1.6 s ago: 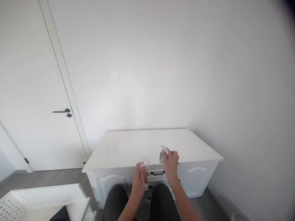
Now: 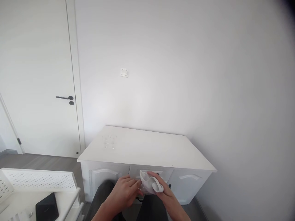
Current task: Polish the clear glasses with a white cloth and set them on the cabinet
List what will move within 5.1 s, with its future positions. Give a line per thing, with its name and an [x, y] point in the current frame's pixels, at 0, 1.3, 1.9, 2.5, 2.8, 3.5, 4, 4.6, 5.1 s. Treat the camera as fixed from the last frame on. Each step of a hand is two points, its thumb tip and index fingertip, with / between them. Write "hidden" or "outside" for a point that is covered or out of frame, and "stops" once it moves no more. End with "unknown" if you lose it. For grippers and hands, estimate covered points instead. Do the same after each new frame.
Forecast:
white cloth: [151, 183] [155, 189] [155, 194] [155, 184] [139, 201] [147, 193] [151, 201] [143, 208] outside
clear stemmed glass: [145, 186] [148, 179] [153, 186] [159, 172] [137, 181] [133, 188] [134, 184] [140, 184] [147, 202]
left hand: [138, 190]/[141, 193] [149, 190]/[154, 193] [154, 197]/[146, 207] [142, 185]/[141, 172] [145, 177]/[144, 173] [139, 190]/[134, 176] [136, 181]/[136, 172] [143, 177]/[146, 174] [151, 204]/[155, 192]
right hand: [155, 187]/[149, 175] [152, 190]/[157, 175] [150, 188]/[154, 174] [150, 182]/[151, 180] [134, 196]/[131, 195] [146, 185]/[141, 185] [150, 189]/[147, 194] [143, 196]/[135, 205] [138, 207]/[136, 204]

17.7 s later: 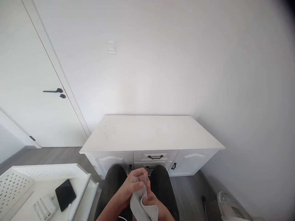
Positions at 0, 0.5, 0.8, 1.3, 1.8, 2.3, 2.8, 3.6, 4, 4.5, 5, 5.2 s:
white cloth: [146, 187] [143, 204] [144, 200] [149, 187] [158, 177] [165, 169] [166, 153] [166, 141] [165, 139] [178, 181] [186, 193] [176, 181]
clear stemmed glass: [140, 182] [138, 175] [139, 172] [132, 175] [135, 171] [146, 187] [149, 172] [167, 129] [165, 128] stops
left hand: [145, 179]/[147, 176] [146, 178]/[146, 173] [148, 172]/[146, 168] [139, 176]/[133, 166] [138, 165]/[140, 167] [151, 185]/[151, 173] [155, 176]/[153, 164] [137, 181]/[134, 187] [134, 178]/[132, 183] [106, 140]/[101, 141] [110, 134]/[104, 133] [108, 135]/[106, 133]

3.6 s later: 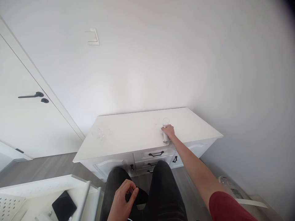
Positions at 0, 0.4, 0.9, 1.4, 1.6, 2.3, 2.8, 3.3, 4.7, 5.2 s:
white cloth: [165, 136] [164, 135] [182, 177] [190, 187] [180, 178] [141, 173] [148, 186] [168, 186] [139, 190] [151, 192]
clear stemmed glass: [98, 134] [98, 134] [98, 134] [97, 134] [98, 136] [129, 180] [144, 188] [163, 199] hidden [148, 205]
left hand: [139, 187]/[137, 194] [135, 184]/[134, 189] [100, 145]/[95, 147] [105, 137]/[98, 137] [103, 139]/[100, 137] [125, 181]/[129, 170] unknown
right hand: [163, 127]/[165, 129] [161, 128]/[163, 127] [190, 165]/[187, 167] [202, 183]/[197, 178] [186, 175]/[184, 172] [143, 185]/[143, 157] [144, 208]/[137, 201] [167, 210]/[159, 200] [141, 204]/[140, 166] [149, 197]/[145, 196]

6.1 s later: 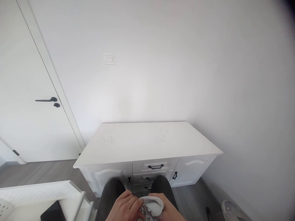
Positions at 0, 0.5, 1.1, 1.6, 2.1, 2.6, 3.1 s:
white cloth: [153, 205] [148, 205] [141, 211] [150, 211] [152, 211] [149, 205] [139, 194]
clear stemmed glass: [148, 212] [144, 210] hidden hidden [146, 206] [151, 217] [138, 191]
left hand: [140, 206]/[144, 205] [138, 210]/[130, 217] outside unknown
right hand: [147, 215]/[144, 212] [145, 210]/[142, 205] [144, 217]/[142, 218] [149, 218]/[146, 216] [153, 204]/[150, 204] [151, 211]/[145, 210] [138, 217]/[140, 181]

